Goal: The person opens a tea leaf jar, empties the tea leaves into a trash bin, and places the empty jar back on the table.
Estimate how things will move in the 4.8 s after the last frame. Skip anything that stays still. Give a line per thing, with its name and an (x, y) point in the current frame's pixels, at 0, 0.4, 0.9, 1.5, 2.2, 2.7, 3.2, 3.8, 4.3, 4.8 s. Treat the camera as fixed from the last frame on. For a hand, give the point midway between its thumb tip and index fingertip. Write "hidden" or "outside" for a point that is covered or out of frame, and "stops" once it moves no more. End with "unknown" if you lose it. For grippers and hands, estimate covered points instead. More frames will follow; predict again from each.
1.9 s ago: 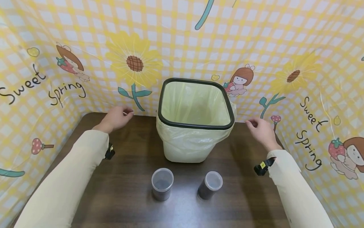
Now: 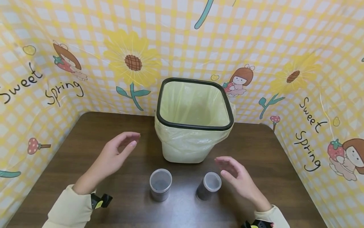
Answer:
clear tea leaf jar: (208, 188) (208, 188) (208, 188) (208, 188) (207, 183) (205, 172) (201, 169) (194, 170) (195, 170) (197, 166)
translucent round jar lid: (213, 182) (213, 182) (213, 182) (213, 182) (216, 175) (216, 165) (214, 160) (209, 161) (206, 164) (208, 159)
left hand: (133, 138) (142, 145) (148, 149) (154, 152) (159, 154) (169, 157) (178, 161) (189, 169) stops
right hand: (212, 163) (206, 170) (199, 180) (198, 182) (202, 174) (200, 164) (197, 160) (193, 161) (190, 162) (195, 154)

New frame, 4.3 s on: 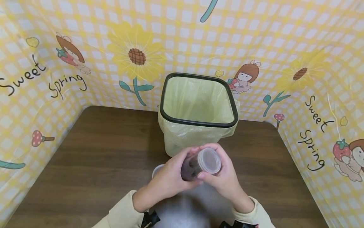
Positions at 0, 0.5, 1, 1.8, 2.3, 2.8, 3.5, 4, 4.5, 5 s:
right hand: (194, 159) (198, 152) (197, 152) (197, 153) (196, 152) (197, 149) (199, 153) (198, 150) (199, 155) (198, 154)

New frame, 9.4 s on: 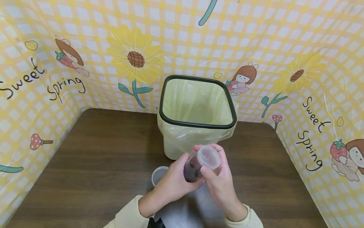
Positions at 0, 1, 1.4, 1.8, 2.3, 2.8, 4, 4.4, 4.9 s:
translucent round jar lid: (209, 158) (209, 158) (210, 158) (210, 158) (209, 158) (209, 158) (210, 156) (210, 156) (220, 152)
right hand: (197, 155) (199, 156) (198, 156) (198, 156) (197, 154) (197, 156) (199, 153) (199, 153) (209, 148)

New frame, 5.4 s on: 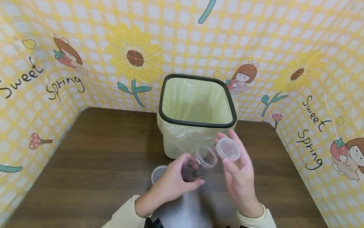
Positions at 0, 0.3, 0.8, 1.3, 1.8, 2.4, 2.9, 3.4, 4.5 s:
clear tea leaf jar: (198, 165) (198, 164) (192, 163) (179, 156) (164, 151) (142, 147) (128, 148) stops
translucent round jar lid: (229, 149) (231, 149) (237, 150) (242, 154) (242, 157) (241, 164) (240, 170) (243, 175) (244, 177)
left hand: (194, 172) (194, 171) (188, 169) (178, 161) (165, 155) (145, 151) (133, 153) (132, 153) (131, 157)
right hand: (219, 142) (221, 144) (227, 147) (232, 150) (231, 154) (231, 161) (230, 167) (234, 172) (235, 174)

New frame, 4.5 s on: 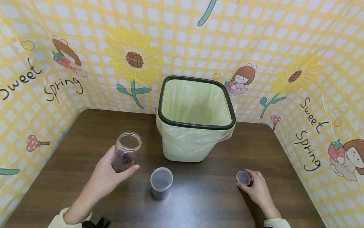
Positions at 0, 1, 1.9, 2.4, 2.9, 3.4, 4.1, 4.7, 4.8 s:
clear tea leaf jar: (126, 152) (123, 149) (123, 148) (122, 147) (122, 148) (123, 143) (124, 134) (125, 131) (124, 130)
left hand: (130, 159) (127, 157) (125, 153) (124, 152) (124, 152) (124, 147) (126, 140) (125, 137) (125, 136)
right hand: (234, 175) (234, 173) (240, 156) (241, 144) (239, 129) (229, 115) (224, 113) stops

